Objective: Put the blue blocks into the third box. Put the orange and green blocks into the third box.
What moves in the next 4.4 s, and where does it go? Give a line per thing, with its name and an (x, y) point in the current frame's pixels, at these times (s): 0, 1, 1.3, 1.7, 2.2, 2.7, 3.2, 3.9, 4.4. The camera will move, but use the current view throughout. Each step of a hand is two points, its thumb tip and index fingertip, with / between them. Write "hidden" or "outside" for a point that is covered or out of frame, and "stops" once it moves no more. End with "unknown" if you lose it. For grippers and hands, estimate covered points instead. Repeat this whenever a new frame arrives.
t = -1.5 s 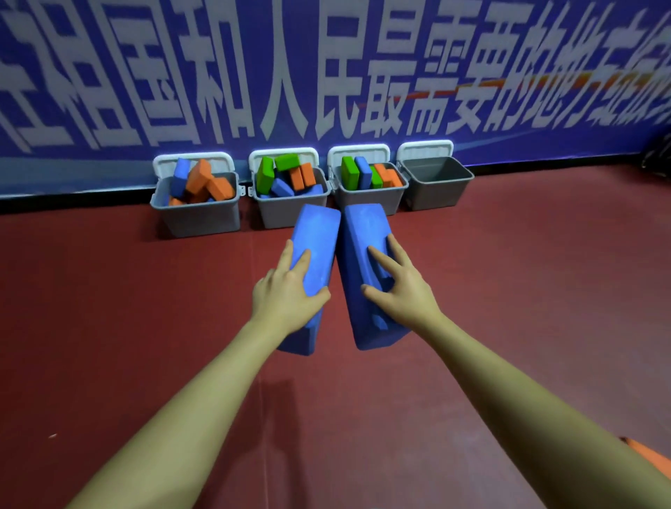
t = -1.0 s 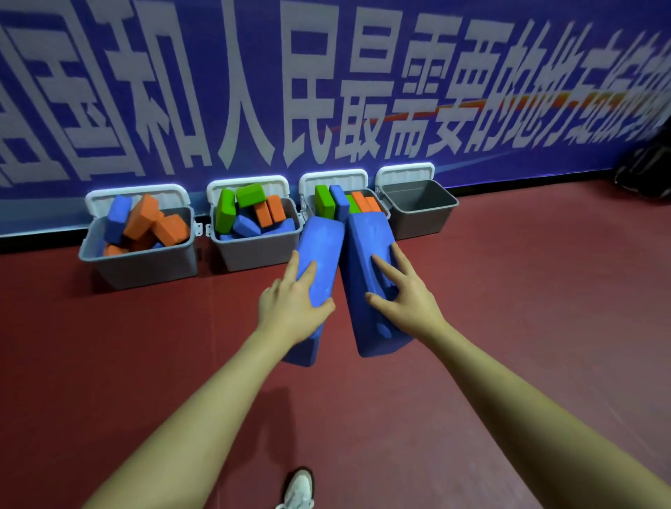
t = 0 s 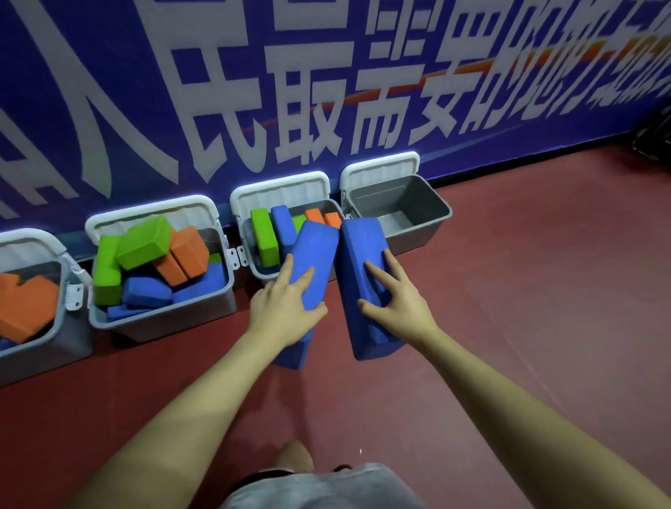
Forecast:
blue foam block: (309, 281) (363, 168) (373, 187) (369, 208) (369, 213) (369, 213) (369, 213) hidden hidden
blue foam block: (368, 285) (395, 205) (400, 214) (386, 224) (385, 224) (385, 224) (385, 224) hidden hidden
left hand: (325, 298)/(313, 260) (374, 150)/(367, 140) (384, 167)/(375, 161) (378, 193)/(369, 193) (373, 180)/(369, 177) (373, 133)/(375, 128) (444, 168)/(455, 164) outside outside
right hand: (361, 302)/(367, 261) (391, 160)/(395, 148) (399, 170)/(400, 162) (392, 195)/(393, 188) (390, 183)/(388, 180) (392, 148)/(397, 141) (460, 192)/(474, 189) outside unknown

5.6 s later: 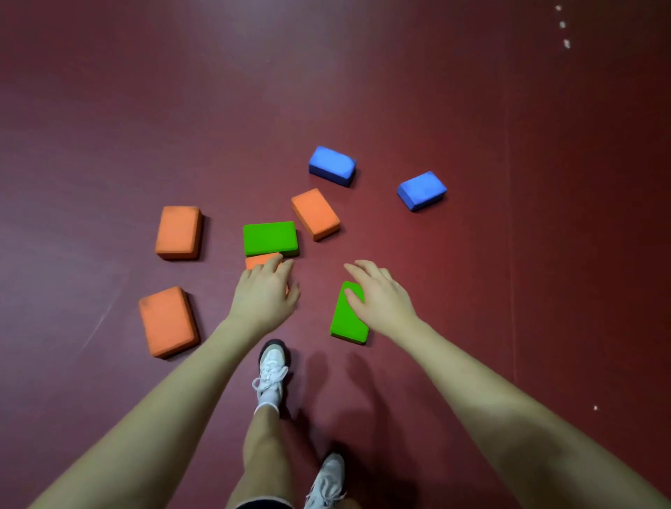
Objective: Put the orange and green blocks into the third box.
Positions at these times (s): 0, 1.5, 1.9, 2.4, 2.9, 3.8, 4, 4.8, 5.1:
orange foam block: (265, 264) (265, 264) (276, 276) (297, 274) (330, 287) (306, 277) (305, 261) (258, 188) (228, 209)
green foam block: (350, 314) (350, 314) (350, 314) (350, 314) (353, 312) (334, 289) (333, 271) (304, 180) (285, 188)
left hand: (295, 283)/(288, 264) (267, 286)/(255, 271) (274, 279)/(261, 264) (302, 280)/(299, 264) (334, 302)/(336, 286) (313, 281)/(310, 267) (311, 264)/(309, 250) (268, 180)/(259, 162) (240, 194)/(223, 172)
right hand: (346, 289)/(345, 262) (275, 285)/(275, 273) (286, 282)/(287, 270) (318, 288)/(321, 279) (346, 308)/(372, 301) (332, 292)/(342, 275) (331, 274)/(342, 256) (298, 179)/(302, 148) (278, 186)/(275, 147)

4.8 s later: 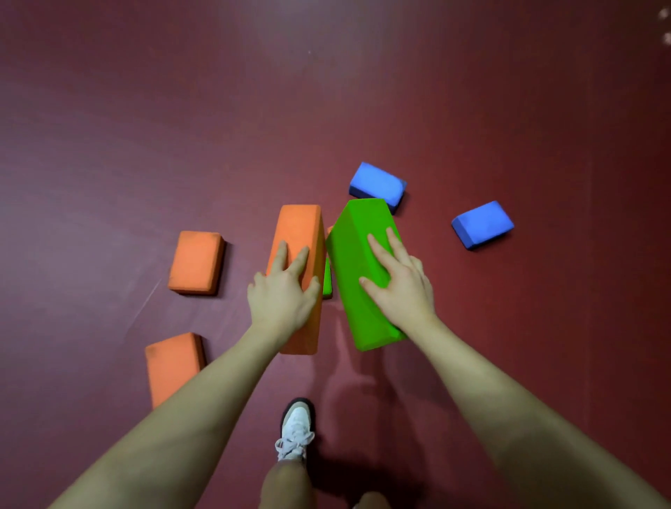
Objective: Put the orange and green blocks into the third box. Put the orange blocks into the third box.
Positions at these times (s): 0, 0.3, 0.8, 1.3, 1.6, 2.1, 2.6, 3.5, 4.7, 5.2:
orange foam block: (298, 273) (259, 332) outside hidden hidden hidden hidden hidden outside outside
green foam block: (366, 273) (347, 313) outside outside hidden hidden hidden hidden outside outside
left hand: (315, 276)/(304, 244) (277, 347)/(252, 301) outside unknown
right hand: (360, 279)/(370, 232) (341, 335)/(340, 270) outside unknown

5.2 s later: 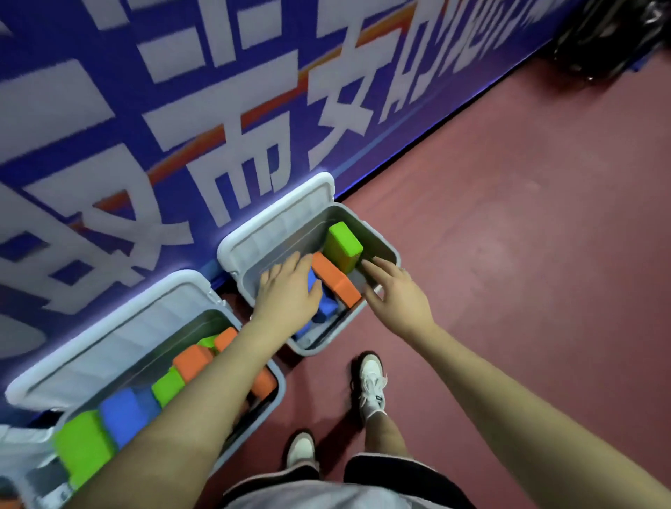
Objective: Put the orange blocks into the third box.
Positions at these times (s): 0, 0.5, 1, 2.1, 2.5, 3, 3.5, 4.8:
left hand: (317, 278)/(309, 250) (490, 404)/(493, 358) outside unknown
right hand: (365, 284)/(361, 260) (541, 445)/(551, 409) outside unknown

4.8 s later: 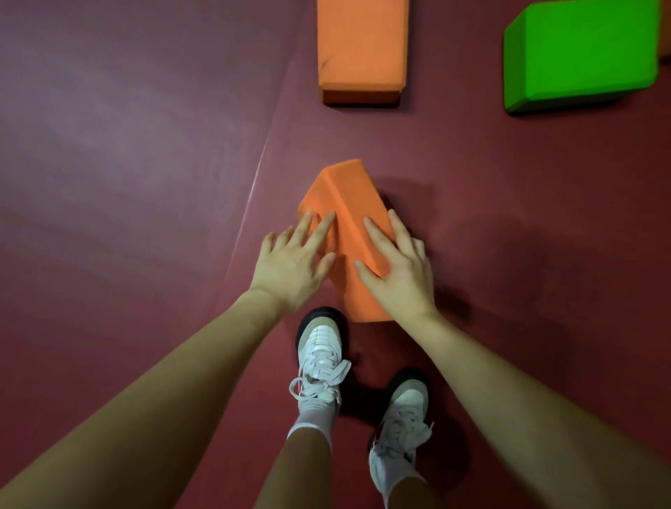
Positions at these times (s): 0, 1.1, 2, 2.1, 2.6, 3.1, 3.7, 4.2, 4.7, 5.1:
orange foam block: (351, 239) (460, 4) (474, 8) (478, 7) (497, 20) (457, 38) hidden hidden hidden hidden
orange foam block: (362, 50) (368, 8) outside outside outside outside hidden hidden hidden hidden
left hand: (333, 250)/(328, 206) (374, 21)/outside (403, 4)/outside outside outside outside unknown
right hand: (358, 262)/(369, 223) (441, 28)/outside (458, 20)/outside (460, 19)/outside (483, 23)/outside (453, 35)/outside unknown

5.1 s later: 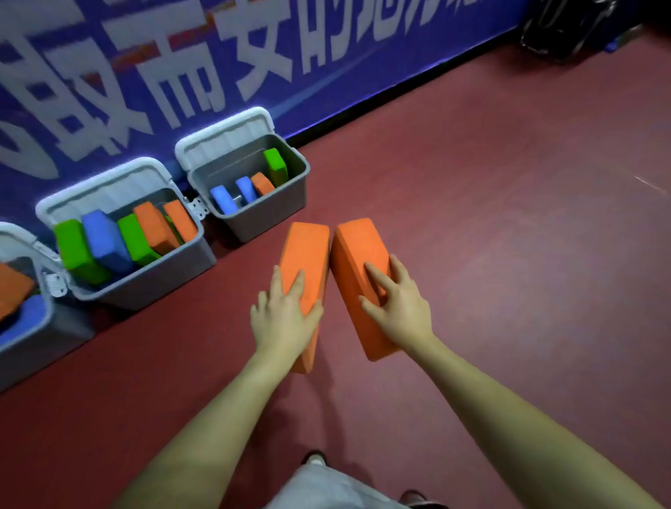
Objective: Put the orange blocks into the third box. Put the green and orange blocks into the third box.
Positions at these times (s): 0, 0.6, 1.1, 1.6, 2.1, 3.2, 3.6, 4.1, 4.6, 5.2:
orange foam block: (366, 288) (300, 153) (245, 103) (231, 116) (241, 161) (235, 168) (235, 168) (235, 168) hidden hidden
orange foam block: (304, 289) (246, 144) (194, 100) (190, 114) (213, 160) (222, 173) (222, 173) (222, 173) hidden hidden
left hand: (319, 298)/(299, 265) (260, 146)/(239, 132) (202, 100)/(182, 93) (198, 111)/(187, 113) (220, 158)/(207, 157) (172, 92)/(170, 93) (213, 75)/(220, 75) (343, 163)/(361, 165) (518, 421)/(542, 426) outside
right hand: (360, 296)/(368, 259) (294, 140)/(290, 114) (235, 84)/(229, 64) (217, 98)/(214, 85) (232, 149)/(232, 138) (209, 92)/(208, 87) (249, 98)/(258, 93) (365, 208)/(384, 201) outside outside

